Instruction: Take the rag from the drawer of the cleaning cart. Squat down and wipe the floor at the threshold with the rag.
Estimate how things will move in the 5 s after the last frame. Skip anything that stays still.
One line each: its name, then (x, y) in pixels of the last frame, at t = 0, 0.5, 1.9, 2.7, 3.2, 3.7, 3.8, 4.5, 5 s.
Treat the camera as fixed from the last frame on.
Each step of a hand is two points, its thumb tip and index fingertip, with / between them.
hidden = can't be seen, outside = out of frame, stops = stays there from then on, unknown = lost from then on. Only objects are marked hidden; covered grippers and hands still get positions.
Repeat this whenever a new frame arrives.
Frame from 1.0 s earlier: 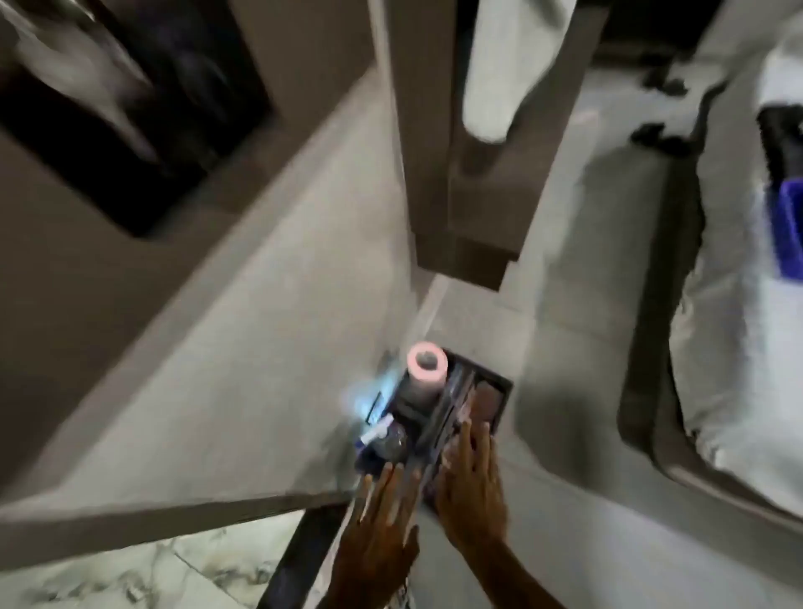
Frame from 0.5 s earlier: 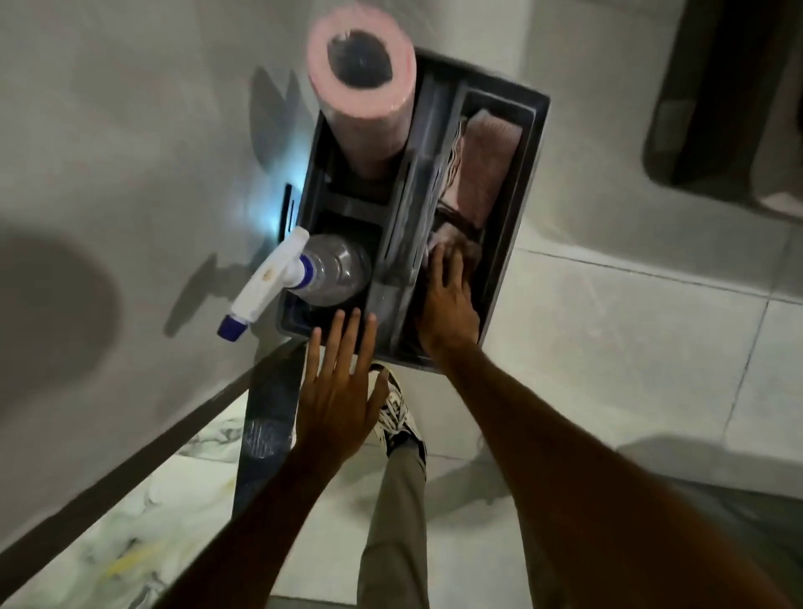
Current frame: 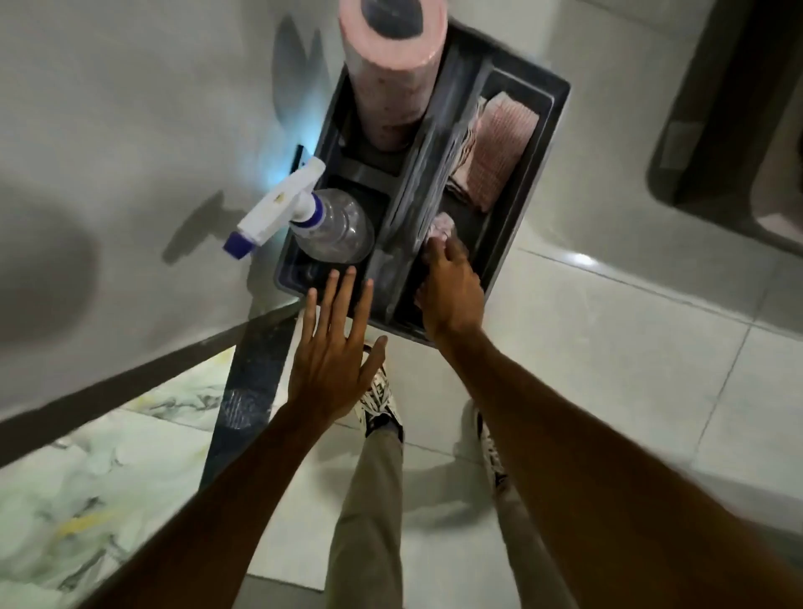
crumpled pink and white rag: (440, 236) (367, 468) (230, 350) (272, 373) (251, 406) (254, 430) (261, 412) (217, 442) (209, 460)
left hand: (383, 335)/(362, 281) (326, 594)/(266, 531) (311, 442)/(284, 434) (307, 442)/(280, 435) (298, 448)/(269, 449) (294, 455)/(267, 459) (297, 460)/(269, 463) (291, 487)/(266, 493) (288, 508)/(267, 515)
right hand: (424, 290)/(434, 231) (373, 489)/(354, 434) (241, 366)/(231, 349) (286, 383)/(267, 377) (267, 412)/(247, 408) (271, 437)/(250, 435) (278, 420)/(255, 417) (230, 458)/(210, 447) (224, 472)/(202, 464)

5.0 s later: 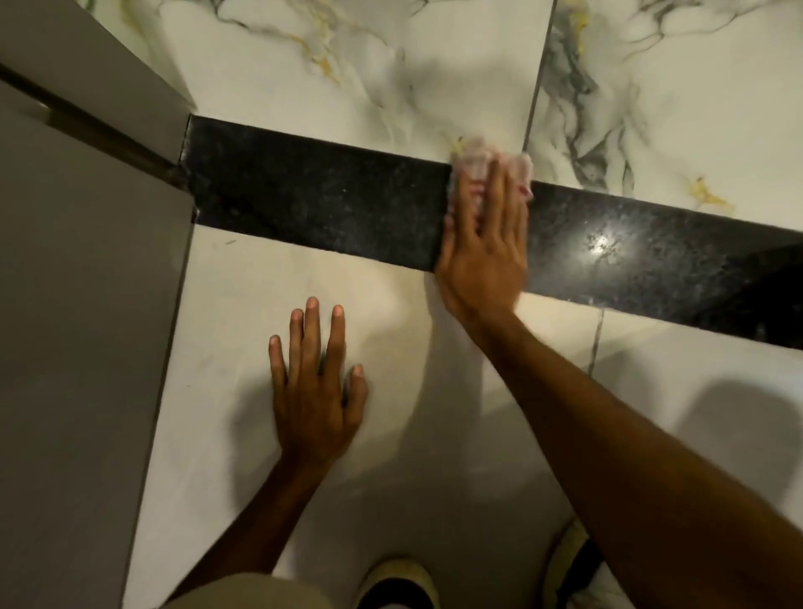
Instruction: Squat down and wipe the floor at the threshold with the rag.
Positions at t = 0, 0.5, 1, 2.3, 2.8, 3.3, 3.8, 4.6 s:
crumpled pink and white rag: (489, 180) (426, 211) (391, 186) (534, 230) (726, 279) (756, 326) (652, 382) outside
left hand: (355, 360)/(330, 309) (329, 334)/(294, 293) (314, 329)/(271, 293) (474, 369)/(458, 312) (536, 369)/(535, 306) stops
right hand: (450, 214)/(478, 162) (411, 257)/(409, 202) (378, 234)/(375, 181) (515, 272)/(528, 219) (682, 308)/(719, 265) (705, 349)/(747, 311) (622, 424)/(634, 377) (747, 271)/(794, 246)

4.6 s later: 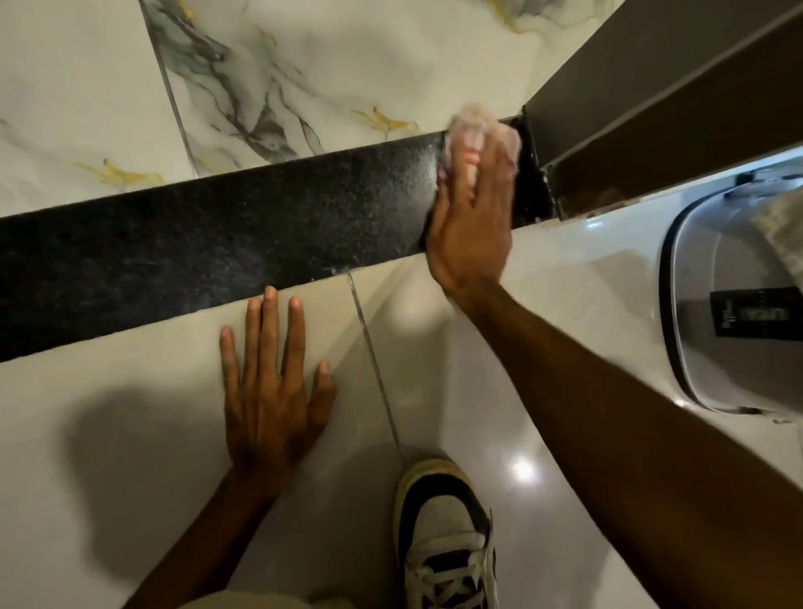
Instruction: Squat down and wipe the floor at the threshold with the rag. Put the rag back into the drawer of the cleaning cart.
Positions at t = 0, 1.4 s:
crumpled pink and white rag: (479, 148) outside
right hand: (440, 183)/(469, 142) outside

